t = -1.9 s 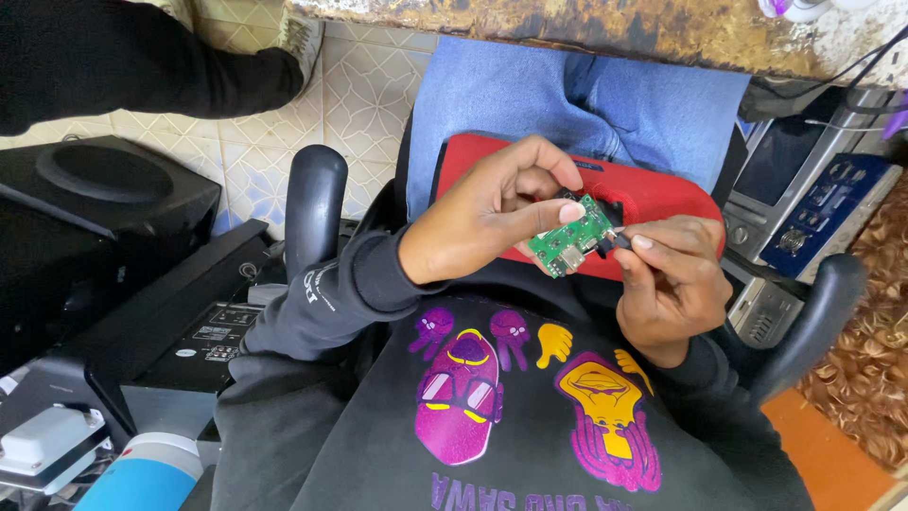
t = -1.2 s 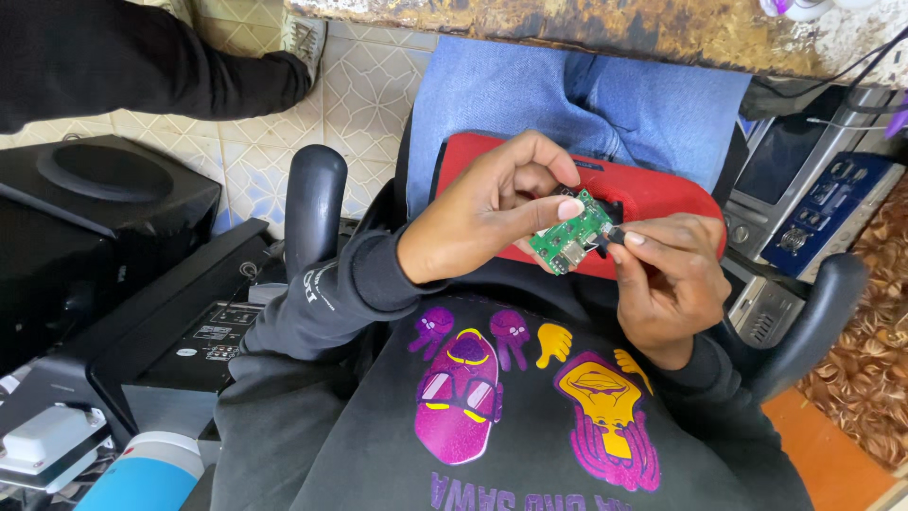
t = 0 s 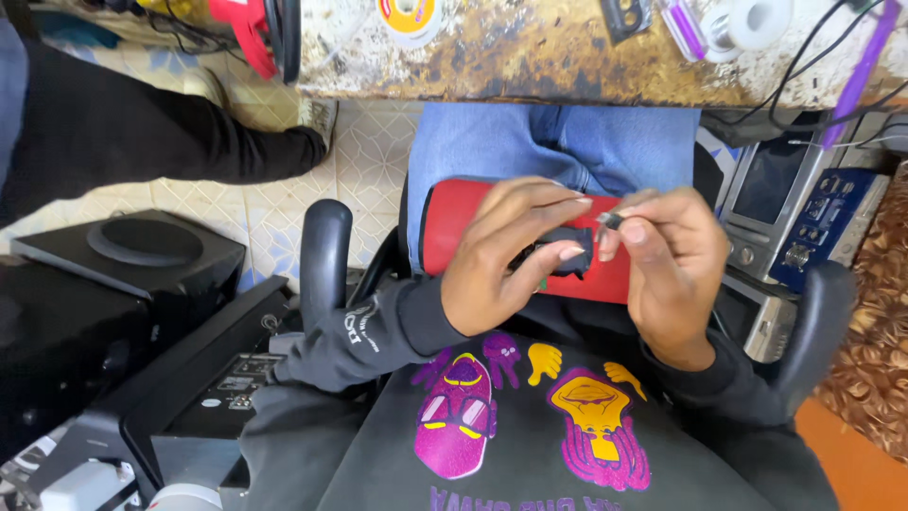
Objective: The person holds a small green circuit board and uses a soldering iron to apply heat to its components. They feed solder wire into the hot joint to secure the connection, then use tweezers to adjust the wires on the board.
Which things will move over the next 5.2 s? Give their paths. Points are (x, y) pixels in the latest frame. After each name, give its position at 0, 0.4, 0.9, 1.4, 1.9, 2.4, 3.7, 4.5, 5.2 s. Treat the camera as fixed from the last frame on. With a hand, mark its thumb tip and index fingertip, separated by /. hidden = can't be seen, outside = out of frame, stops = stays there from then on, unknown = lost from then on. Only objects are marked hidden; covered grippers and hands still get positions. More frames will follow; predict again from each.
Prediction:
small green circuit board: (542, 284) (510, 289) stops
small black connector with metal tip: (609, 220) (546, 196) (513, 183) (504, 185) (506, 206) (515, 212) (516, 214) stops
left hand: (579, 248)/(587, 206) (543, 205)/(552, 188) (510, 202)/(522, 181) (507, 205)/(516, 183) (510, 219)/(509, 197) (518, 224)/(512, 201) (521, 226)/(517, 204) stops
right hand: (631, 223)/(630, 218) (564, 207)/(563, 195) outside outside (563, 237)/(558, 205) (562, 237)/(556, 211) (560, 229)/(558, 218) stops

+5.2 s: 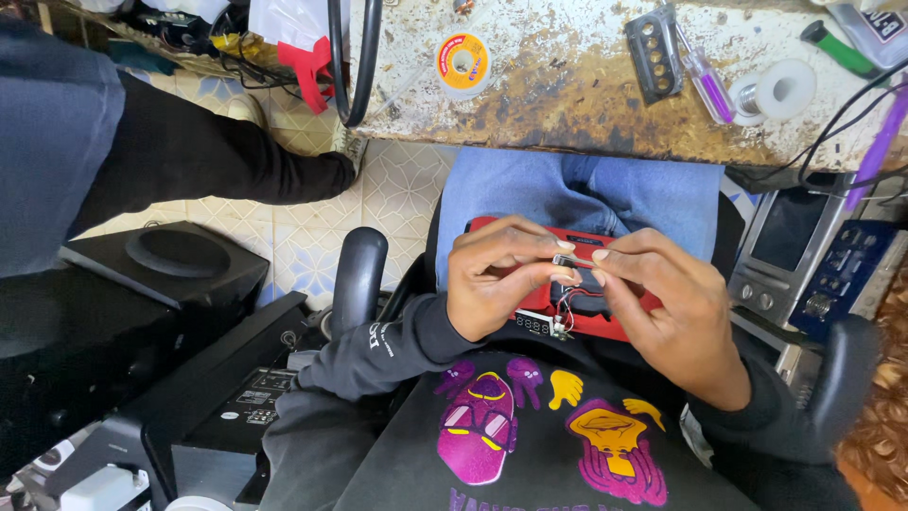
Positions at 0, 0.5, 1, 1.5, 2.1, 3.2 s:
dark metal tweezers: (602, 268) (594, 264) (590, 261) (589, 258) (589, 255) (595, 269)

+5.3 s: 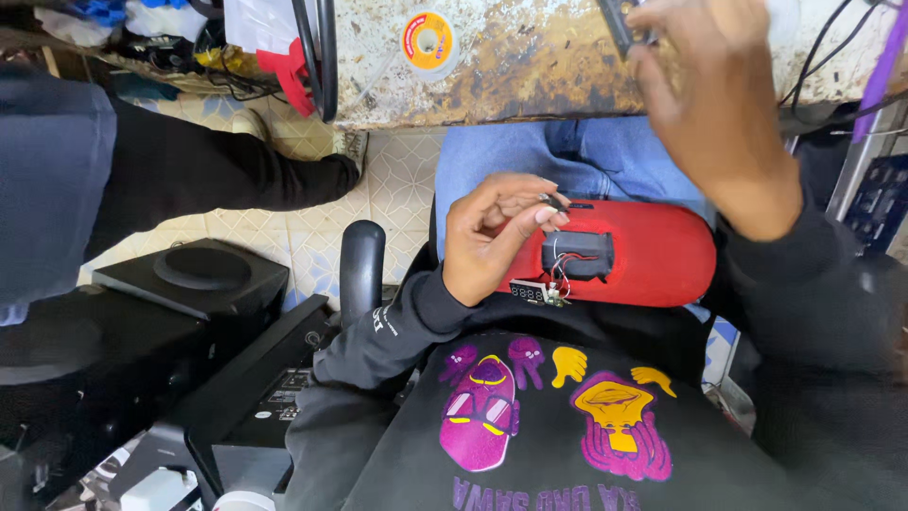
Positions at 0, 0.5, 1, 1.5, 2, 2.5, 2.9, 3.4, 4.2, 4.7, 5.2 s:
small green circuit board: (536, 292) (536, 292) (556, 301) (562, 269) stops
small black connector with metal tip: (552, 203) (585, 259) (634, 232) (641, 223) (607, 289) (609, 279) (606, 277) (604, 276) (597, 275) stops
left hand: (545, 211)/(550, 192) (577, 266)/(582, 255) (546, 313)/(537, 295) (570, 275)/(562, 239) (568, 270)/(574, 235) (562, 268)/(576, 242) stops

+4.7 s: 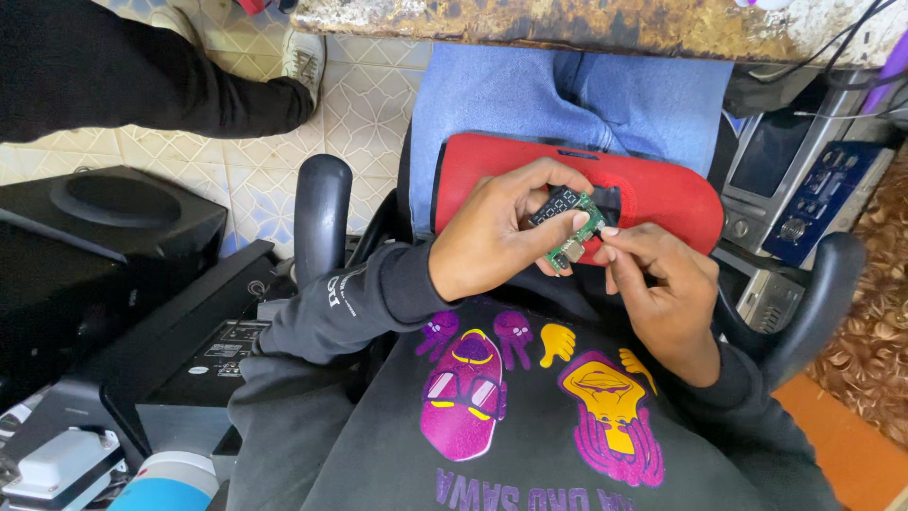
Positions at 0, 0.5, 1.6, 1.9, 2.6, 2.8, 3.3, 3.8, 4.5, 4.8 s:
left hand: (577, 222)/(592, 189) (577, 219)/(591, 188) (577, 215)/(596, 181) (576, 212)/(591, 182) (575, 209)/(586, 186) (574, 208)/(586, 184) (574, 210)/(586, 189) (577, 207)/(588, 187) stops
right hand: (612, 241)/(605, 232) (610, 241)/(603, 232) (607, 247)/(611, 220) (607, 244)/(613, 222) (603, 243)/(609, 227) (601, 238)/(606, 225) (605, 243)/(607, 222) (615, 235)/(612, 215) (609, 242)/(614, 219) (616, 236)/(620, 220)

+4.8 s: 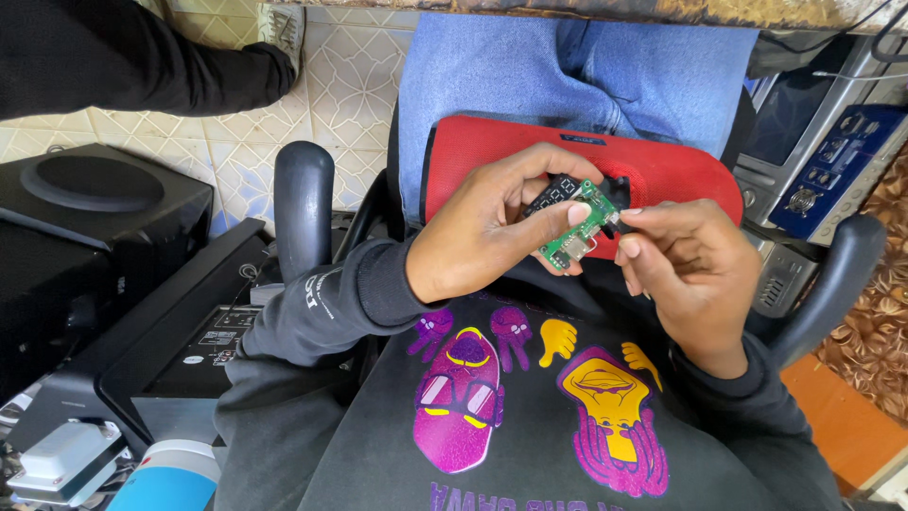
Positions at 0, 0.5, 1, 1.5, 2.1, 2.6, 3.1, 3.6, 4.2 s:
small black connector with metal tip: (620, 224) (622, 222) (620, 220) (616, 219) (609, 224) (618, 234) (621, 231) (621, 222) outside
left hand: (584, 211)/(600, 186) (580, 206)/(602, 180) (576, 206)/(591, 179) (575, 209)/(592, 179) (569, 213)/(593, 177) (579, 231)/(602, 191) stops
right hand: (627, 238)/(631, 220) (631, 233)/(636, 216) (628, 229)/(635, 215) (623, 232)/(632, 217) (618, 230)/(625, 227) (616, 236)/(630, 233) (621, 239)/(636, 229) (620, 233)/(632, 222) outside

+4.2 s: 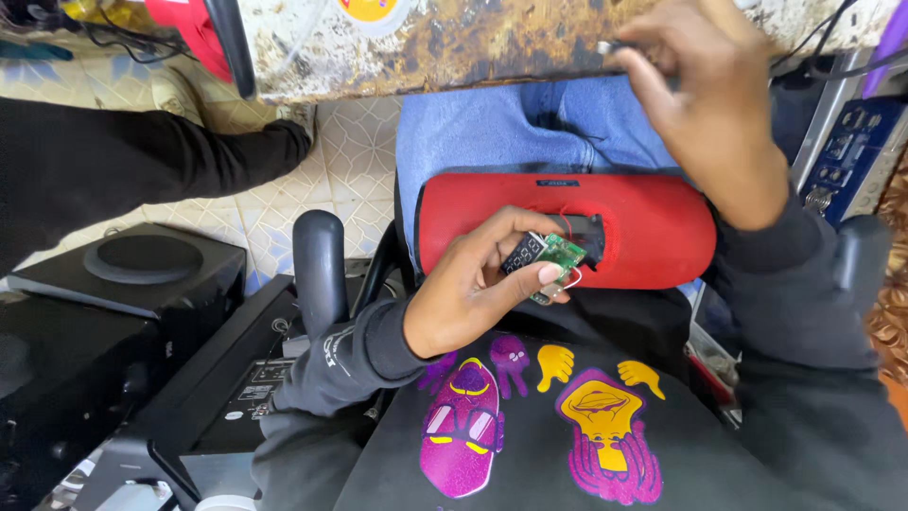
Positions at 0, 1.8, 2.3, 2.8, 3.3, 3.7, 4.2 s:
small green circuit board: (548, 260) (580, 254) (591, 235) stops
small black connector with metal tip: (610, 48) (596, 25) hidden hidden hidden hidden hidden
soldering iron: hidden hidden hidden (807, 298) (778, 277) (772, 271) (768, 272)
left hand: (550, 271)/(558, 240) (561, 243)/(581, 199) (586, 238)/(575, 225) (580, 241)/(573, 226) stops

